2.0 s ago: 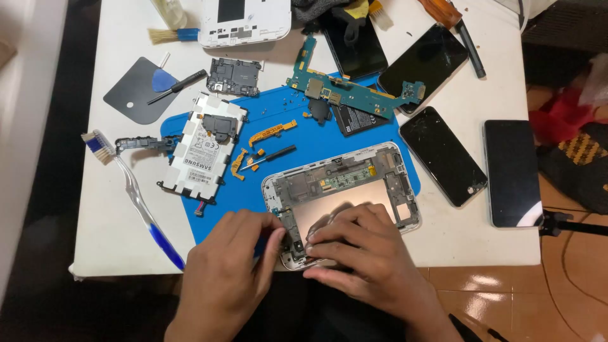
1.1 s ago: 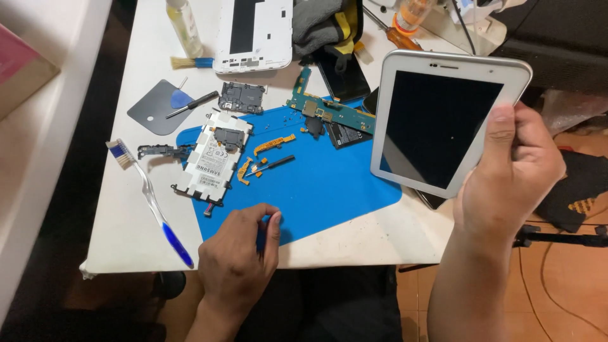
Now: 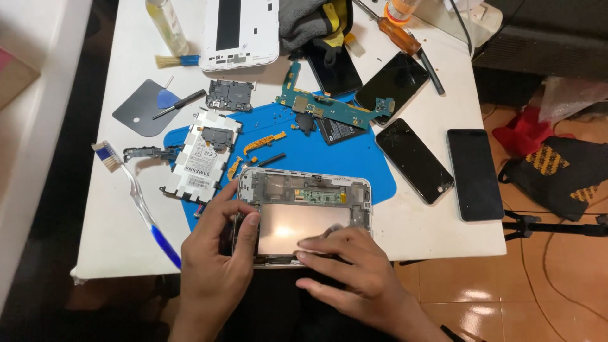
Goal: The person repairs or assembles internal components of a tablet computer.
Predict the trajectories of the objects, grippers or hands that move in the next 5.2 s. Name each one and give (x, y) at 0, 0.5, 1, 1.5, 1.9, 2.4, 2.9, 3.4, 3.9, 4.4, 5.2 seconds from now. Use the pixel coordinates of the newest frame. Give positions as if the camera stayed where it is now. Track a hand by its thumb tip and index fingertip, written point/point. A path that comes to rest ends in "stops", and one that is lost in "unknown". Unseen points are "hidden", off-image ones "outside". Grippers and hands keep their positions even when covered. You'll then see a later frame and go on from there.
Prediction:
white tablet frame with screen: (304, 217) (314, 213) (349, 195) (329, 207) (338, 203) (335, 202) (334, 201) (335, 200) (336, 201) (337, 201) (341, 218)
left hand: (253, 217)/(250, 209) (245, 141)/(240, 132) (266, 215)/(269, 209) (269, 190)/(267, 184) (259, 197)/(254, 185) (267, 215)/(260, 204) (279, 196)/(274, 188) (277, 200)/(270, 189) (277, 195)/(270, 186) (282, 195)/(274, 189) (271, 184)/(270, 182)
right hand: (305, 283)/(301, 255) (359, 220)/(350, 208) (372, 235)/(374, 204) (360, 275)/(340, 255) (340, 278)/(338, 255) (324, 255)/(324, 223) (320, 254)/(323, 223) (319, 253)/(323, 222) (320, 253)/(324, 223) (320, 256)/(323, 226) (298, 289)/(307, 246)

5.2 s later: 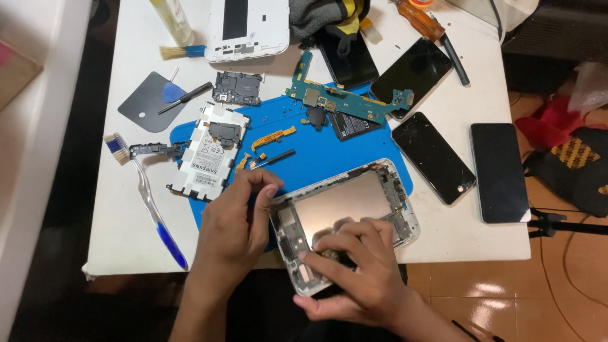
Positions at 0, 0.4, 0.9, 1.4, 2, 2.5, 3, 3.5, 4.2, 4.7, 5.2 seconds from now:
white tablet frame with screen: (344, 223) (348, 255) (360, 247) (362, 233) (342, 238) (341, 234) (343, 228) (345, 217) (344, 212) stops
tiny metal component: hidden hidden hidden hidden (271, 214) (268, 196) (268, 198) (268, 199) (280, 217) hidden hidden
left hand: (271, 186)/(271, 183) (287, 247)/(282, 239) (336, 322)/(329, 311) (263, 250)/(262, 244) (264, 230)/(260, 216) (271, 208)/(261, 199) (267, 207)/(254, 208) (257, 205)/(256, 197) (281, 230)/(267, 219) (286, 239)/(277, 221) (285, 237)/(281, 221)
right hand: (300, 294)/(308, 251) outside/(333, 297) (383, 271)/(423, 220) (398, 226)/(384, 189) (365, 222)/(342, 193) (319, 292)/(311, 217) (320, 286)/(313, 213) (323, 278)/(316, 202) (319, 272)/(316, 197) stops

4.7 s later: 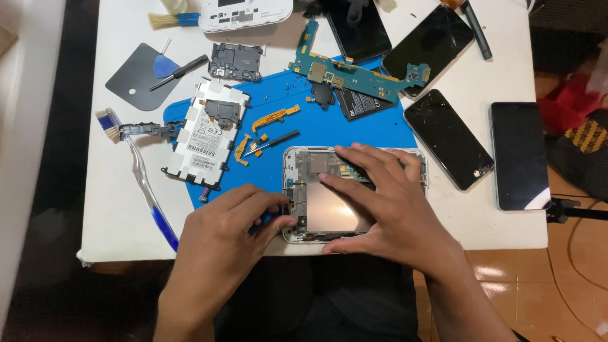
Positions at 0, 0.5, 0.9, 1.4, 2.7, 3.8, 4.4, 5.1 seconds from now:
left hand: (291, 223)/(281, 204) (290, 221)/(286, 204) (287, 217)/(281, 202) (289, 218)/(281, 206) (285, 196)/(279, 185) (286, 190)/(281, 179) (283, 216)/(276, 202) (285, 226)/(281, 210)

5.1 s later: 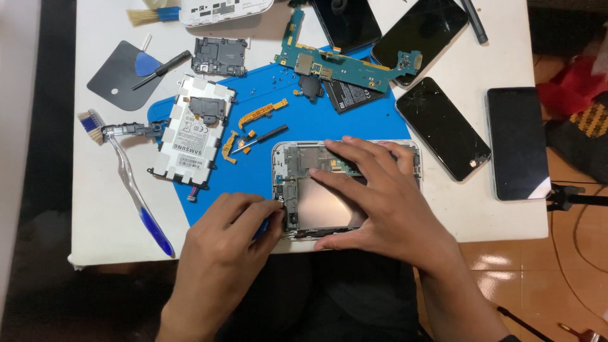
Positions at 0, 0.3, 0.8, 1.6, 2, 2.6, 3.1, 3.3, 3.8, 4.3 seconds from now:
white tablet frame with screen: (346, 190) (345, 190) (344, 190) (345, 189) (347, 176) (349, 178) (348, 177) (350, 177) (346, 185) (343, 184)
left hand: (278, 224)/(273, 208) (269, 216)/(273, 196) (278, 213)/(273, 200) (248, 198)/(250, 190) (248, 197)/(250, 185) (249, 189)/(240, 171) (255, 188)/(254, 175) (257, 192)/(257, 173) (247, 104)/(239, 96) (262, 120)/(261, 115)
right hand: (317, 251)/(311, 173) (316, 252)/(312, 174) (315, 251)/(311, 174) (315, 252)/(311, 173) (311, 232)/(315, 173) (313, 236)/(312, 184) (320, 236)/(311, 203) (320, 233)/(316, 193) (325, 224)/(311, 179) (311, 120)/(300, 99)

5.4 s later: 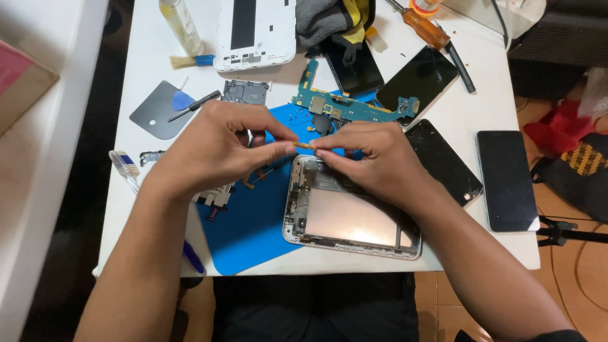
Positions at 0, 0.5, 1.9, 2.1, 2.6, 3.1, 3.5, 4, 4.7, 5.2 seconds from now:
long orange flex cable: (302, 145) (301, 155) (300, 178) stops
left hand: (290, 152)/(292, 145) (286, 142)/(299, 134) (298, 163)/(301, 151) (300, 173)/(302, 151) (300, 187)/(298, 162) (296, 191)/(299, 162) (296, 199)/(297, 163) (277, 174)/(290, 155) (296, 201)/(295, 172) (278, 188)/(289, 160)
right hand: (321, 159)/(317, 147) (310, 183)/(310, 166) (313, 165)/(309, 149) (312, 165)/(307, 144) (313, 168)/(308, 158) (312, 171)/(308, 159) stops

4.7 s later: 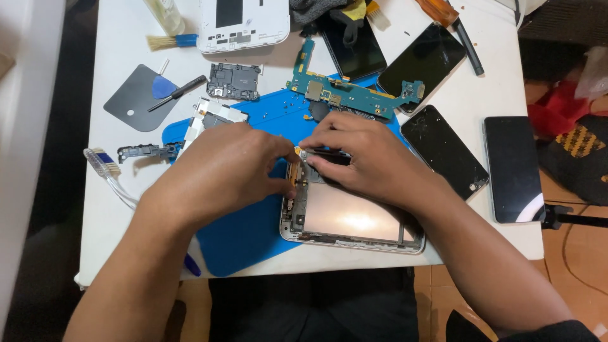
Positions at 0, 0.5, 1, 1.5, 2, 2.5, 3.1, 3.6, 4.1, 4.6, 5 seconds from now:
small black screwdriver with silver tip: hidden hidden hidden (274, 161) (281, 148) (260, 125) (284, 169) (312, 152) (341, 133) hidden hidden
left hand: (296, 196)/(294, 165) (277, 183)/(287, 152) (298, 200)/(289, 170) (272, 155)/(275, 142) (277, 156)/(276, 150) (267, 136)/(262, 117) (291, 200)/(303, 169) (290, 197)/(298, 181) (227, 86)/(247, 78) (258, 122)/(244, 121) (262, 124)/(257, 118)
right hand: (311, 166)/(303, 147) (314, 167)/(305, 147) (313, 167)/(305, 146) (317, 177)/(304, 168) (304, 214)/(297, 201) (318, 180)/(303, 168) (321, 163)/(311, 154) (322, 158)/(312, 149) (350, 126)/(343, 128) (326, 143)/(324, 135) (324, 143)/(325, 135)

